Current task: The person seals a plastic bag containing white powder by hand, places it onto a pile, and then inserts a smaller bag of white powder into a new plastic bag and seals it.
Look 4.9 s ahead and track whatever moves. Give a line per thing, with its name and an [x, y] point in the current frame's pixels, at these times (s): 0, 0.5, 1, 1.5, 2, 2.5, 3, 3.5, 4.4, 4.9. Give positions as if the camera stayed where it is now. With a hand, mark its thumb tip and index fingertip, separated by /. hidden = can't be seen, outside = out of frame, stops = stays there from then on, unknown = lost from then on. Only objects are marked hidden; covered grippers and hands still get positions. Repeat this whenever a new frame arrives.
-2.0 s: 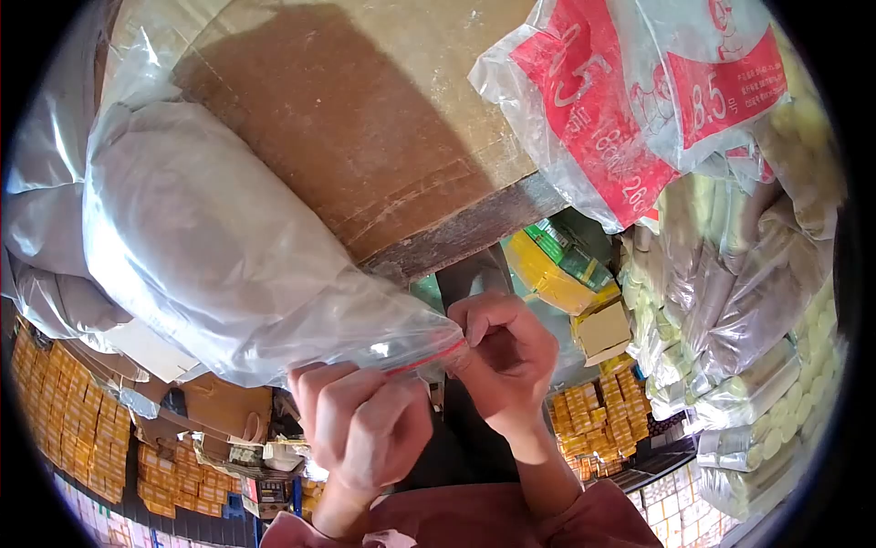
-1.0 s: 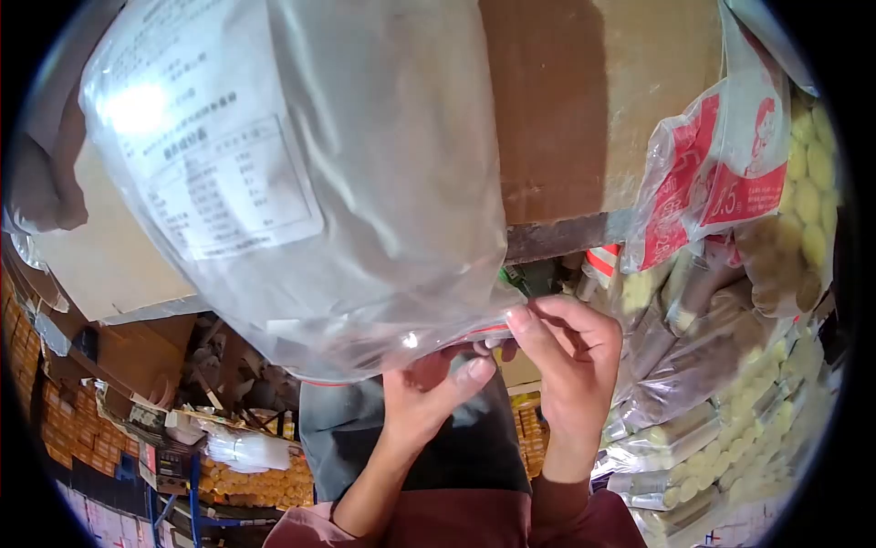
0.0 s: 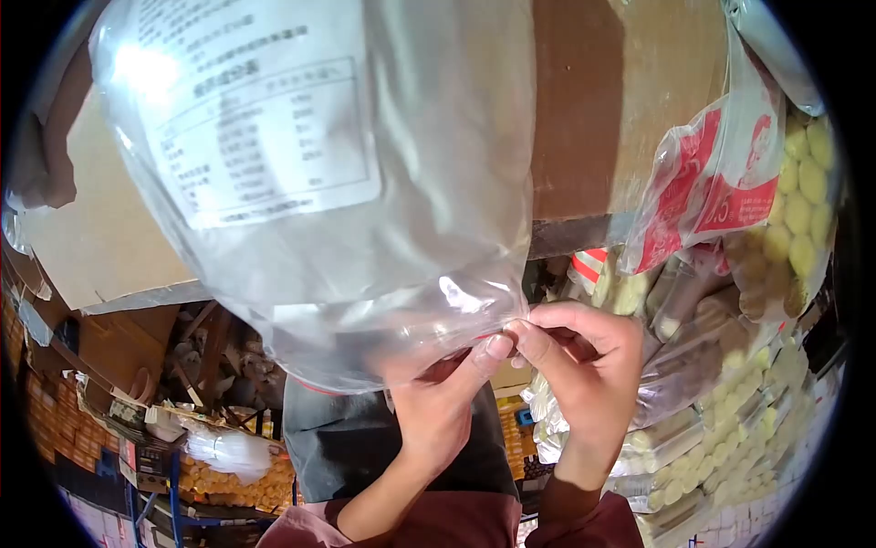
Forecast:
labelled zip bag of white powder: [328, 164] [364, 158] [431, 158] [500, 145] [501, 129] [276, 133] hidden hidden hidden hidden
left hand: [501, 346]/[490, 312] [498, 324]/[489, 298] [476, 337]/[471, 315] [387, 356]/[372, 330] [319, 355]/[315, 342] [154, 368]/[172, 368] [156, 405]/[117, 345] unknown
right hand: [522, 328]/[516, 319] [525, 325]/[527, 318] [490, 316]/[496, 342] [511, 320]/[513, 349] [547, 329]/[552, 305] [579, 320]/[581, 301] [358, 224]/[570, 73] unknown

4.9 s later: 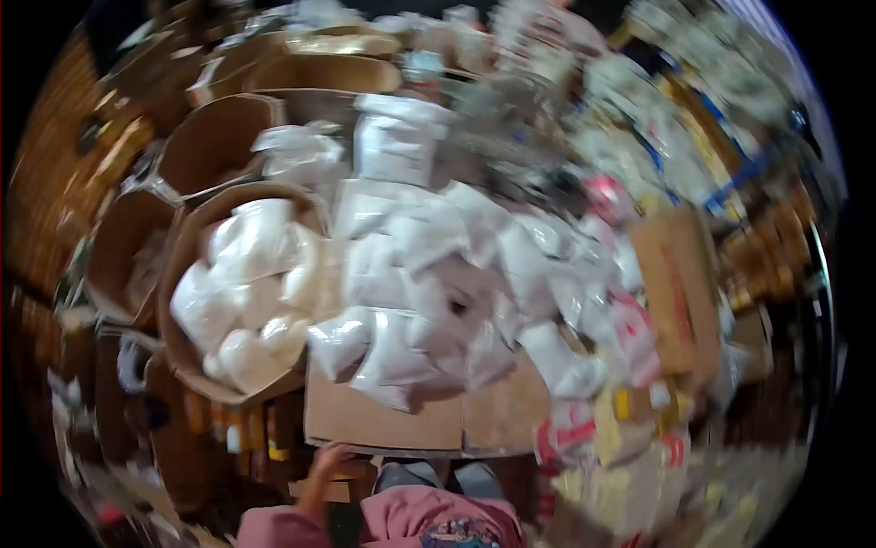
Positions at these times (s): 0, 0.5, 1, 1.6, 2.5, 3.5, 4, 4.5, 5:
clear plastic zip bag: hidden hidden hidden hidden [664, 344] [433, 479] [385, 506] [366, 542] outside
left hand: [345, 446]/[348, 445] [345, 484]/[352, 485] [505, 422]/[504, 421] [436, 465]/[433, 465] [429, 479]/[426, 479] [453, 470]/[454, 469] [431, 493]/[431, 492] [442, 530]/[433, 529] [431, 547]/[430, 547]
right hand: [517, 502]/[518, 498] [528, 494]/[527, 491] [618, 403]/[616, 404] [633, 355]/[634, 365] [669, 344]/[672, 344] [476, 486]/[471, 478] [438, 506]/[432, 487] [440, 542]/[437, 521] outside/[435, 543]

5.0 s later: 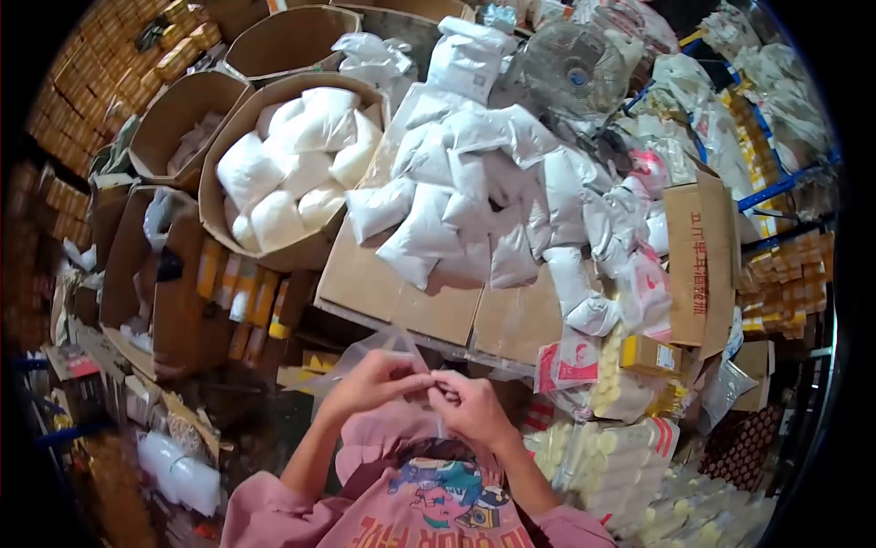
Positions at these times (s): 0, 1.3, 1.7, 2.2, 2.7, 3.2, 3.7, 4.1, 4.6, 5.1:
clear plastic zip bag: [372, 373] [405, 354] [412, 354] [428, 370] [449, 374] [406, 382] [444, 380] [463, 383] [493, 387] [520, 335]
left hand: [427, 381]/[424, 387] [416, 361]/[413, 371] [414, 361]/[414, 371] [417, 357]/[417, 370] [412, 358]/[402, 363] [429, 344]/[414, 359] [431, 372]/[445, 363] [448, 367]/[462, 358] [487, 350]/[490, 347] [502, 294]/[498, 297]
right hand: [433, 392]/[432, 378] [425, 380]/[424, 378] [416, 373]/[424, 378] [446, 357]/[450, 364] [495, 349]/[494, 345] [442, 380]/[455, 371] [472, 395]/[463, 388] [481, 387]/[485, 384] [524, 391]/[521, 391] [527, 303]/[533, 299]

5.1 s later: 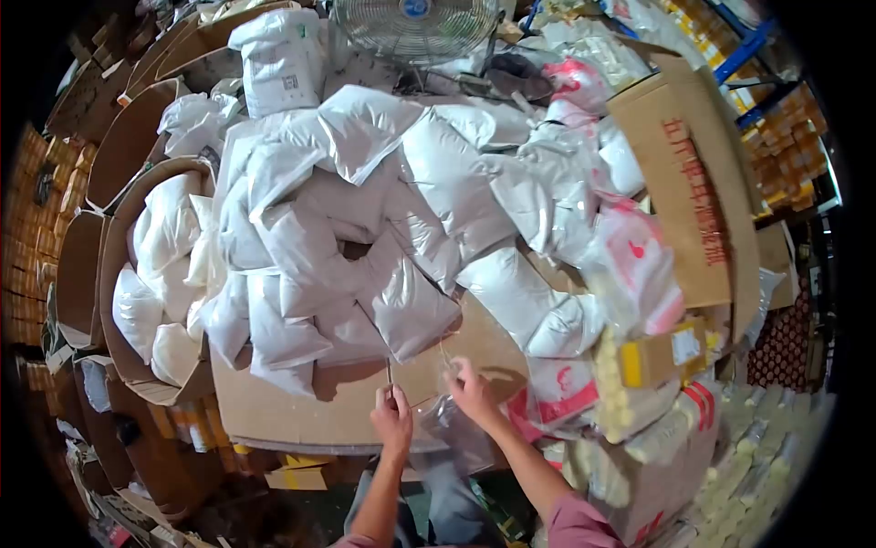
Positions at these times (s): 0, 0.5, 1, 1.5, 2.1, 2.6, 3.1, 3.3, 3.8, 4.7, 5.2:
clear plastic zip bag: [449, 432] [462, 371] [421, 466] [429, 475] [430, 511] [443, 473] [430, 477] [430, 480] [426, 475] [408, 469] [420, 472]
white powder pouch: [407, 301] [401, 297] [425, 403] [421, 415] [420, 415] [420, 415] [420, 414] [420, 414] [427, 419] [407, 435] [412, 443]
left hand: [400, 389]/[398, 392] [399, 351]/[400, 355] [386, 443]/[386, 446] [400, 461]/[401, 472] [392, 522]/[393, 517] [416, 481]/[422, 475] [399, 470]/[397, 468] [394, 471]/[393, 471] [403, 448]/[398, 448] [372, 435]/[372, 439] [386, 447]/[389, 453]
right hand: [448, 376]/[458, 364] [449, 310]/[454, 311] [437, 452]/[441, 460] [453, 455]/[461, 461] [471, 507]/[470, 506] [478, 466]/[465, 462] [457, 460]/[455, 454] [454, 457]/[455, 454] [464, 441]/[463, 442] [434, 432]/[434, 425] [433, 427]/[438, 426]

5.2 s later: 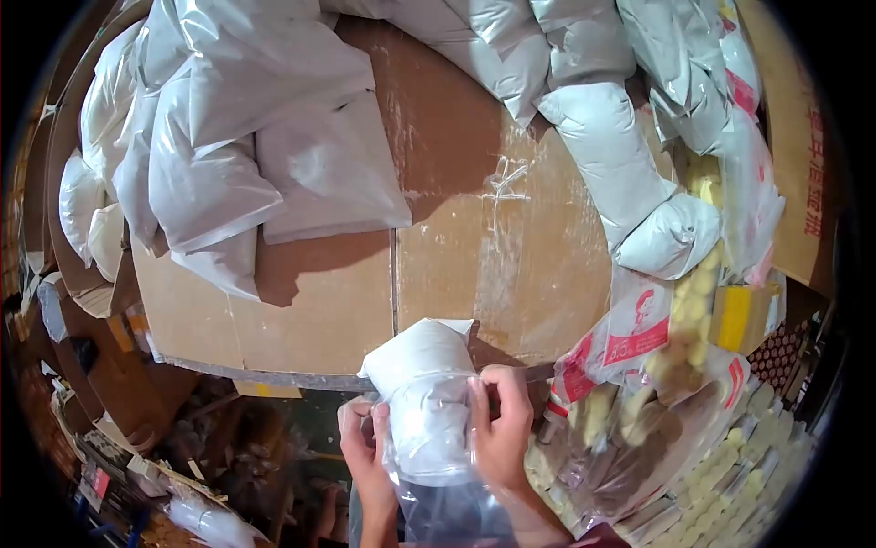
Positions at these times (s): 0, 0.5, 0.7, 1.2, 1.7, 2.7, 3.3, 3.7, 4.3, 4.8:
clear plastic zip bag: [441, 466] [430, 466] [434, 472] [460, 459] [430, 475] [434, 483] [495, 538] [519, 538] [489, 465] [472, 475]
white powder pouch: [427, 400] [420, 407] [419, 407] [435, 408] [418, 423] [429, 470] [491, 517] [491, 456] [463, 396] [450, 408]
left hand: [380, 407]/[385, 415] [392, 422]/[404, 428] [395, 411]/[400, 414] [383, 398]/[382, 400] [386, 409]/[381, 404] [395, 510]/[399, 499] outside outside [470, 468]/[442, 452] [422, 481]/[415, 467]
right hand: [475, 382]/[483, 380] [453, 409]/[452, 409] [463, 418]/[462, 399] [454, 373]/[455, 368] [445, 403]/[441, 402] [485, 471]/[486, 471] outside [599, 516]/[595, 519] [526, 462]/[526, 451] [498, 487]/[512, 471]

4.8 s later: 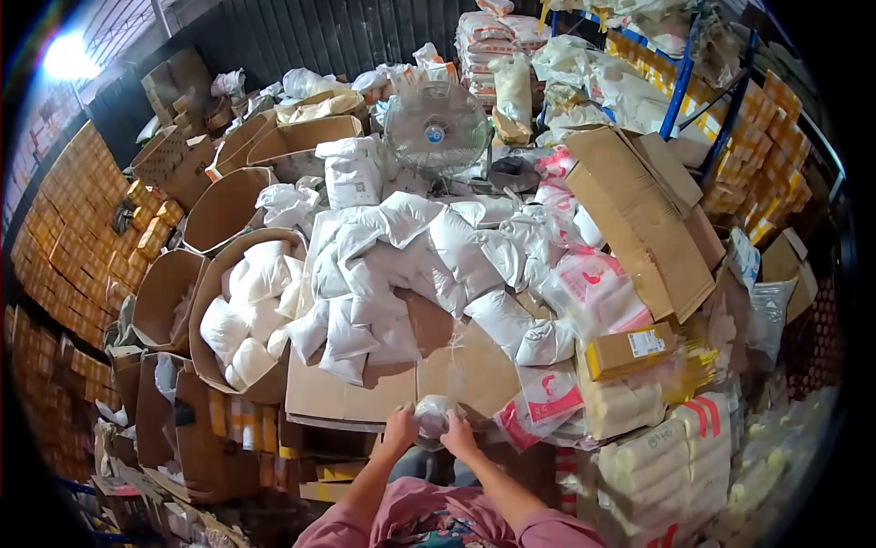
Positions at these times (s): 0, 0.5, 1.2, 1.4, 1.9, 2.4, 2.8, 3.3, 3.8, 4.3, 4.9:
clear plastic zip bag: [433, 418] [432, 420] [429, 414] [425, 407] [424, 410] [422, 407] [425, 409] [438, 365] [441, 398] [444, 394] [444, 404]
white powder pouch: [433, 415] [433, 414] [430, 410] [426, 405] [426, 405] [423, 402] [427, 403] [439, 357] [442, 391] [444, 386] [445, 397]
left hand: [414, 418]/[412, 410] [408, 422]/[409, 421] [403, 415]/[407, 413] [398, 404]/[403, 400] [398, 411]/[401, 402] [394, 410]/[394, 401] [399, 407]/[402, 406] [409, 380]/[413, 373] [418, 422]/[415, 416] [422, 416]/[421, 414] [420, 432]/[418, 434]
right hand: [446, 431]/[449, 418] [455, 435]/[459, 434] [451, 430]/[455, 432] [451, 421]/[454, 422] [448, 429]/[450, 427] [444, 424]/[447, 427] [452, 414]/[457, 417] [462, 391]/[471, 396] [460, 422]/[465, 419] [466, 417]/[469, 418] [463, 434]/[471, 432]

